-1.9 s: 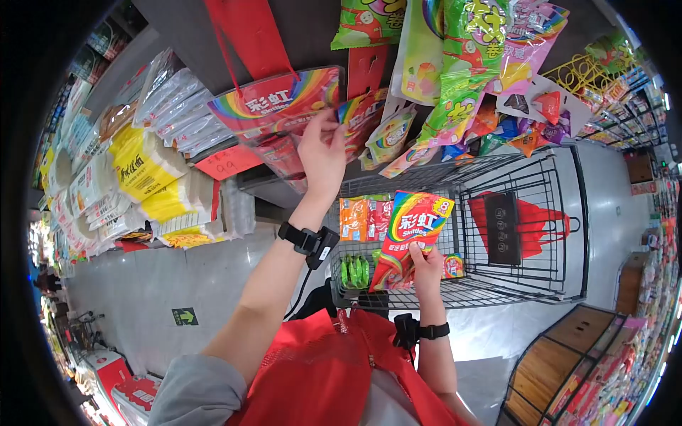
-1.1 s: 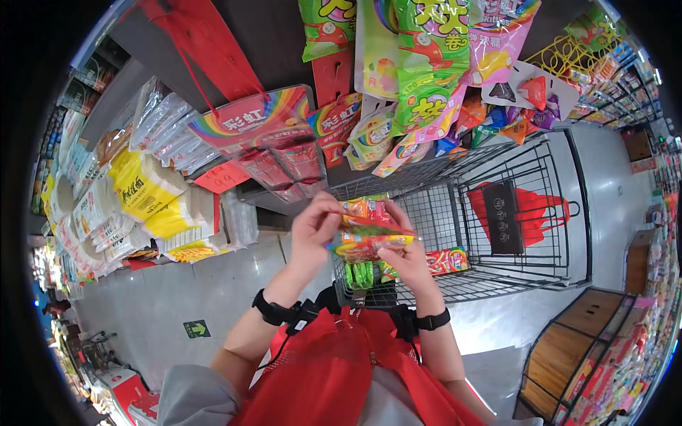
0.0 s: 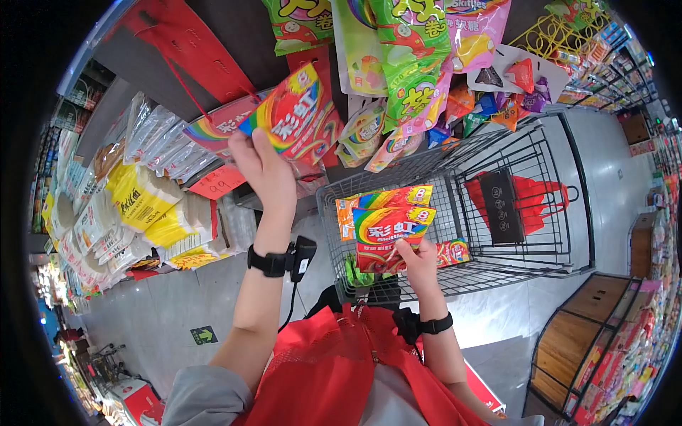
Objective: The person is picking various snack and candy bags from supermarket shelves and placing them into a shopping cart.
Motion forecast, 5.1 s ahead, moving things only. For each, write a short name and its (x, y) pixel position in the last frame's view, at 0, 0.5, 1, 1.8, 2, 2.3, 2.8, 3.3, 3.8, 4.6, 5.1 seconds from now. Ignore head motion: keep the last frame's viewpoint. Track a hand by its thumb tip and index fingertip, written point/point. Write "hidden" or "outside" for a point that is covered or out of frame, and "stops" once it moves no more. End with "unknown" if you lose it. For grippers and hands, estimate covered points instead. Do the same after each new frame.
red Skittles bag: (389, 236) (361, 247) (461, 216) (453, 253) (450, 253) (452, 253) (446, 218) (449, 197) (452, 194) (448, 199) (448, 199)
red Skittles bag: (396, 198) (379, 211) (439, 199) hidden hidden hidden hidden hidden hidden hidden hidden
red Skittles bag: (295, 119) (332, 232) hidden hidden hidden hidden hidden hidden hidden hidden hidden
left hand: (256, 130)/(256, 129) (322, 228)/(321, 212) (441, 243)/(434, 222) (442, 252)/(441, 241) (434, 254)/(426, 243) (441, 257)/(430, 244) (444, 229)/(438, 225) (448, 212)/(440, 207) (456, 208)/(451, 203) (386, 261)/(391, 259) (355, 272)/(375, 272)
right hand: (394, 240)/(393, 234) (370, 253)/(369, 246) (460, 239)/(476, 221) (527, 256)/(529, 245) (524, 257)/(525, 248) (523, 260)/(522, 253) (520, 259)/(519, 254) stops

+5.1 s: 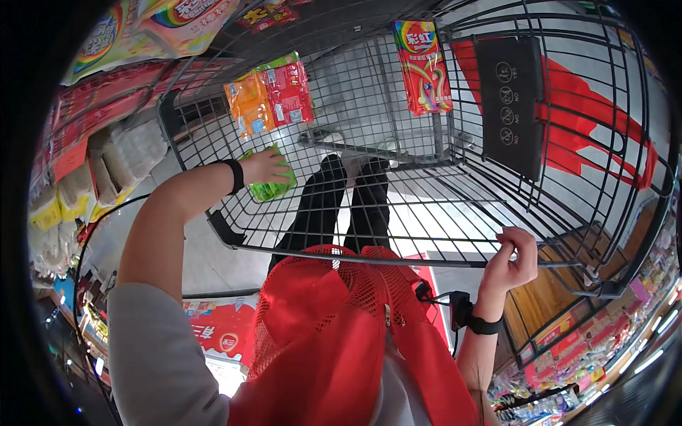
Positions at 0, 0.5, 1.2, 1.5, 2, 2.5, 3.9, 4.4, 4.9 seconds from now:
bunch of green candy packs: (270, 179) (270, 176) (281, 184) (281, 182) (430, 157) (444, 146) (447, 152) (442, 154) (438, 150)
left hand: (259, 179)/(288, 178) (265, 175)/(291, 181) (289, 163)/(302, 162) (287, 159)/(294, 154) (410, 144)/(422, 126) (416, 147)/(431, 122) (441, 159)/(458, 119) (425, 153)/(448, 129) (422, 147)/(418, 148)
right hand: (511, 238)/(507, 232) (517, 238)/(511, 228) (514, 237)/(510, 232) (514, 238)/(512, 233) (514, 239)/(514, 235) (509, 245)/(514, 240) (506, 250)/(512, 249) stops

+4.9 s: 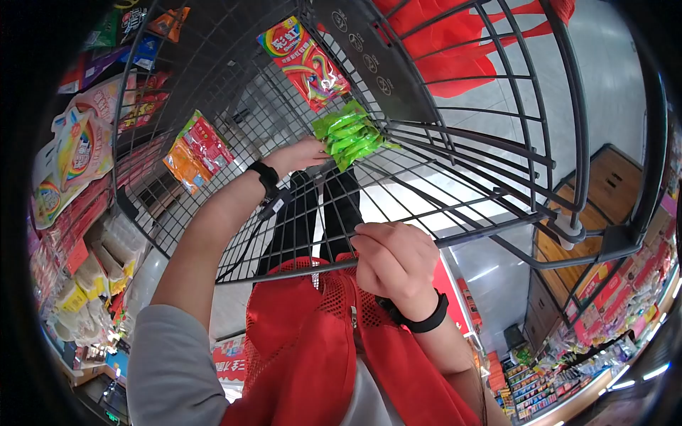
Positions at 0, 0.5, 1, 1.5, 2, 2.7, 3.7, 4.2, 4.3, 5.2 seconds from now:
strip of orange, red and yellow candy packets: (198, 151) (198, 151) (198, 151) (197, 149) (206, 141) (218, 134) (207, 139) (226, 136) (230, 135) (285, 45)
left hand: (330, 140)/(333, 142) (318, 148)/(307, 132) (333, 136)/(337, 112) (197, 158)/(174, 162) (193, 158)/(176, 166) (201, 143)/(198, 139) (190, 141)/(184, 136) (223, 133)/(204, 121) (224, 136)/(202, 129) (282, 52)/(273, 50)
right hand: (372, 238)/(363, 235) (372, 238)/(361, 236) (372, 232)/(358, 227) (376, 217)/(358, 214) (374, 210)/(356, 206) (377, 210)/(361, 207) (377, 218)/(358, 212) stops

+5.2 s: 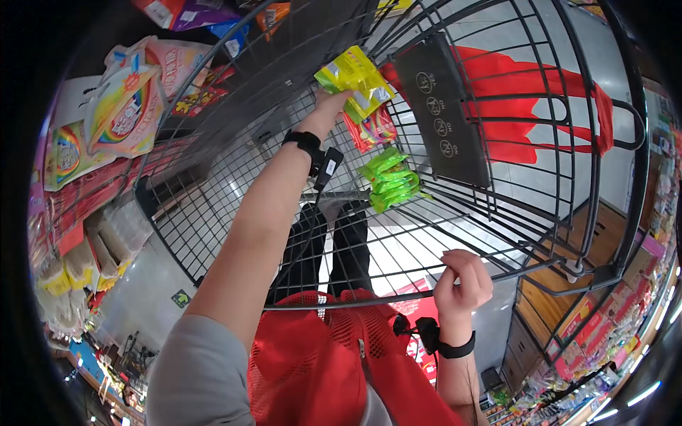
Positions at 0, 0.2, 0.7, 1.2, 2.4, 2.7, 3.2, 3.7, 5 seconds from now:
pink cup-shaped lollipop pouch: hidden hidden hidden (96, 135) (180, 270) (223, 267) (176, 322) (215, 333) (258, 371)
green cup-shaped lollipop pouch: hidden hidden hidden hidden (60, 176) (48, 204) (124, 274) (179, 288) (211, 325)
green cup-shaped lollipop pouch: hidden hidden hidden hidden hidden hidden (55, 208) hidden (45, 241)
left hand: (353, 89)/(339, 84) (353, 91)/(335, 81) (350, 105)/(321, 85) (92, 157)/(68, 168) (55, 189)/(52, 186) unknown
right hand: (456, 261)/(450, 256) (452, 264)/(448, 258) (448, 263)/(442, 264) (437, 258)/(430, 259) (183, 287)/(185, 260) (221, 269)/(230, 257) (170, 315)/(172, 303) (214, 320)/(223, 324) (266, 371)/(259, 348)

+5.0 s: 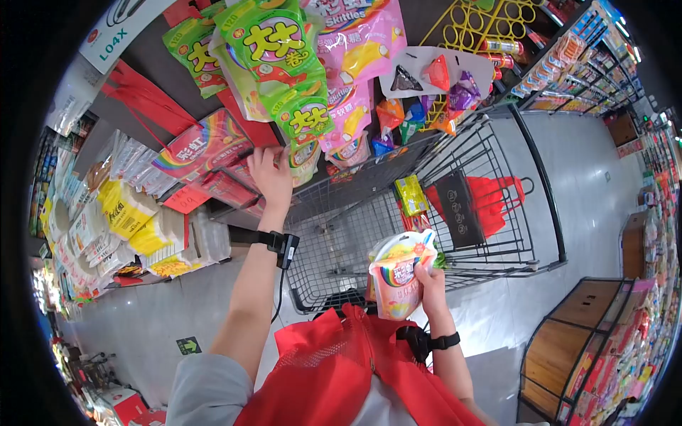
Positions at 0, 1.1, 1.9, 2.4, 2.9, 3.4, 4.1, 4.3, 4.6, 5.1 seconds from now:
pink cup-shaped lollipop pouch: (401, 276) (443, 208) (421, 221) (447, 206) (446, 203) (440, 207) (432, 212) (417, 219) (390, 204) (390, 205)
green cup-shaped lollipop pouch: (392, 242) hidden hidden (406, 210) (385, 208) (383, 213) (390, 202) (390, 202) hidden hidden
green cup-shaped lollipop pouch: (303, 161) (371, 214) (390, 199) (390, 199) hidden hidden hidden hidden hidden hidden
left hand: (278, 149)/(276, 147) (367, 216)/(355, 216) (400, 216)/(407, 221) (395, 216)/(397, 212) (375, 219)/(370, 214) (375, 223)/(372, 223) (391, 206)/(387, 206) (411, 227)/(409, 223) (390, 215)/(384, 209) (398, 221)/(396, 200)
right hand: (416, 259)/(408, 259) (451, 199)/(447, 204) (430, 209)/(427, 219) (458, 200)/(451, 201) (459, 198)/(451, 198) unknown

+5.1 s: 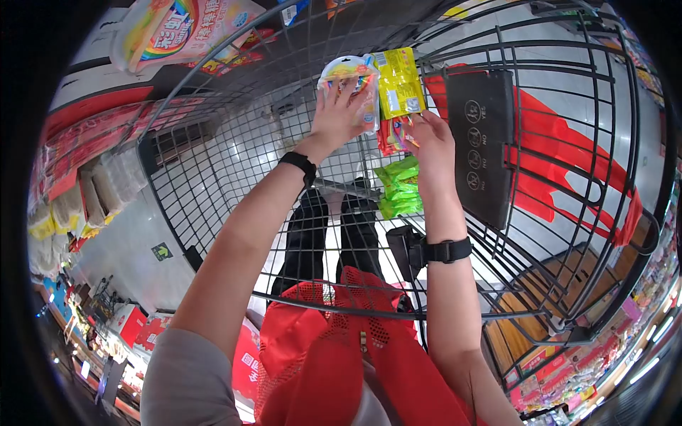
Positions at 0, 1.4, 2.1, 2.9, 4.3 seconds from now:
pink cup-shaped lollipop pouch: (350, 94) (188, 161) hidden hidden hidden
pink cup-shaped lollipop pouch: (183, 30) (105, 120) (331, 100) (348, 94) (232, 121)
small red and yellow candy bag: (232, 53) (232, 53) (232, 53) (232, 53) (232, 22)
left hand: (365, 123)/(365, 84) (73, 143)/(72, 134) (289, 93)/(290, 93) (328, 130)/(340, 122) (212, 24)/(217, 21)
right hand: (417, 117)/(422, 110) (290, 287)/(296, 266) (310, 313)/(319, 304) (327, 309)/(324, 289) (207, 42)/(197, 12)

